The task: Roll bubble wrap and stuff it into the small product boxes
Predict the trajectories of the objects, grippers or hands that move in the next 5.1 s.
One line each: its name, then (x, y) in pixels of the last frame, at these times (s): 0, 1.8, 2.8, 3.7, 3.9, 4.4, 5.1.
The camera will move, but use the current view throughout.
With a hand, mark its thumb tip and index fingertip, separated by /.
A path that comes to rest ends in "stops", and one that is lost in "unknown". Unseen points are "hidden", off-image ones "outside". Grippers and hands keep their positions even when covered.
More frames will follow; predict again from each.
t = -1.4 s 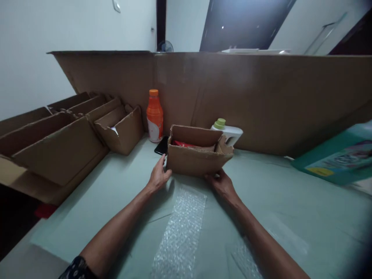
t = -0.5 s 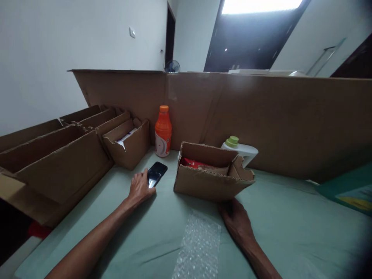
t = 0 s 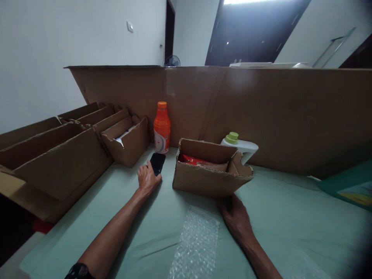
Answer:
long bubble wrap strip: (196, 244) (196, 244) (203, 263) (204, 259) (200, 262) (194, 263) (190, 272)
right hand: (220, 200)/(221, 192) (227, 198)/(224, 195) (211, 213)/(210, 210) (318, 278)/(323, 278) (312, 275)/(311, 268) outside (198, 260)/(195, 233)

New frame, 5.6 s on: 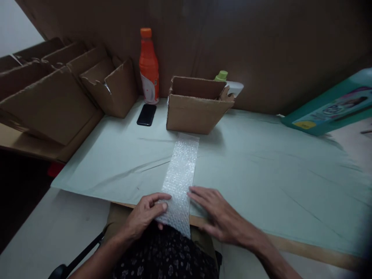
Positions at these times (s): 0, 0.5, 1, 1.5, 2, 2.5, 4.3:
small cardboard box with red packets: (196, 107) (196, 107) (196, 107) (196, 107) (196, 107) (196, 107) (190, 152)
long bubble wrap strip: (181, 177) (183, 167) (183, 165) (184, 167) (184, 173) (186, 172) hidden
short bubble wrap sheet: (176, 203) (184, 183) hidden hidden hidden hidden hidden
left hand: (171, 203)/(173, 198) (168, 200)/(178, 189) (166, 197)/(178, 186) (172, 183)/(176, 172) (174, 186)/(182, 178) (169, 178)/(164, 166) (155, 166)/(170, 160)
right hand: (198, 215)/(185, 193) (189, 186)/(189, 173) (187, 197)/(181, 192) (197, 191)/(193, 185) (190, 189)/(185, 180) (190, 181)/(187, 173) unknown

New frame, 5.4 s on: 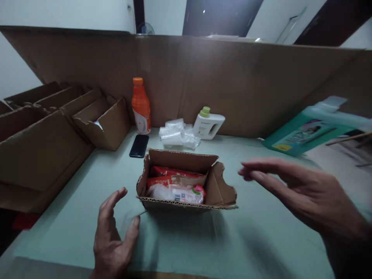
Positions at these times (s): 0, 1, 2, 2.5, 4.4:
small cardboard box with red packets: (183, 186) (193, 191) (211, 200) (224, 196) (191, 191)
left hand: (135, 216)/(119, 194) (164, 215)/(157, 197) (188, 249)/(179, 214) (186, 196)/(183, 176) (179, 209)/(168, 190)
right hand: (243, 176)/(234, 170) (214, 216)/(211, 204) unknown

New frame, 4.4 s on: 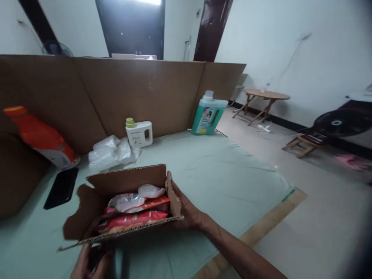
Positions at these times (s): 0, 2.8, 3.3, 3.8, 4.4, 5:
small cardboard box with red packets: (127, 209) hidden hidden hidden hidden (224, 136)
small cardboard box with white and purple packs: (17, 174) (17, 174) outside outside (18, 269) (132, 180)
right hand: (165, 232)/(169, 176) (137, 200)/(133, 191) (124, 203)/(120, 195) (123, 200)/(123, 191) (57, 247)/(52, 220) (149, 191)/(146, 184)

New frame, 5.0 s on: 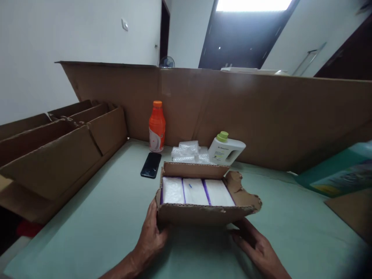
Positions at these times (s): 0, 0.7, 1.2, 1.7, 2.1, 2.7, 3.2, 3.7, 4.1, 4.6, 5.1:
small cardboard box with white and purple packs: (202, 198) (198, 195) (190, 194) (212, 192) (199, 193) stops
wide bubble wrap sheet: hidden (217, 143) outside outside outside outside outside outside (194, 278) (193, 278) outside
left hand: (168, 220)/(161, 195) (163, 215)/(161, 202) (165, 217)/(159, 201) (180, 209)/(176, 192) (172, 247)/(169, 224) (194, 269)/(189, 258) (164, 212)/(157, 189) (160, 227)/(157, 198) outside/(179, 257) (163, 275)/(176, 265) outside/(190, 271)
right hand: (233, 232)/(225, 217) (243, 150)/(233, 148) (312, 246)/(306, 240) (234, 225)/(229, 211) (285, 265)/(286, 256) outside (245, 249)/(243, 231) (233, 237)/(229, 219) outside outside outside/(206, 274)

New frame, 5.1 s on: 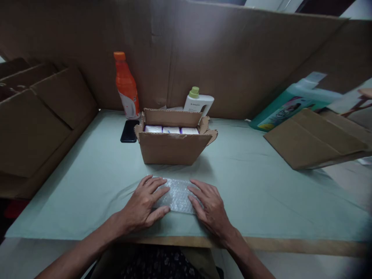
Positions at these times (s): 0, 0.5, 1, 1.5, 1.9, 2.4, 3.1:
wide bubble wrap sheet: (178, 196) (182, 196) (179, 197) (176, 200) (184, 198) (176, 134) (177, 129)
left hand: (166, 208)/(171, 190) (162, 199)/(167, 182) (154, 189)/(158, 171) (155, 196)/(154, 179) (153, 194)/(168, 193) (152, 131)/(159, 134) (167, 120)/(160, 132)
right hand: (189, 197)/(183, 190) (200, 195)/(200, 185) (203, 194)/(208, 179) (198, 201)/(193, 194) (208, 206)/(199, 196) (195, 132)/(196, 139) (196, 116)/(194, 122)

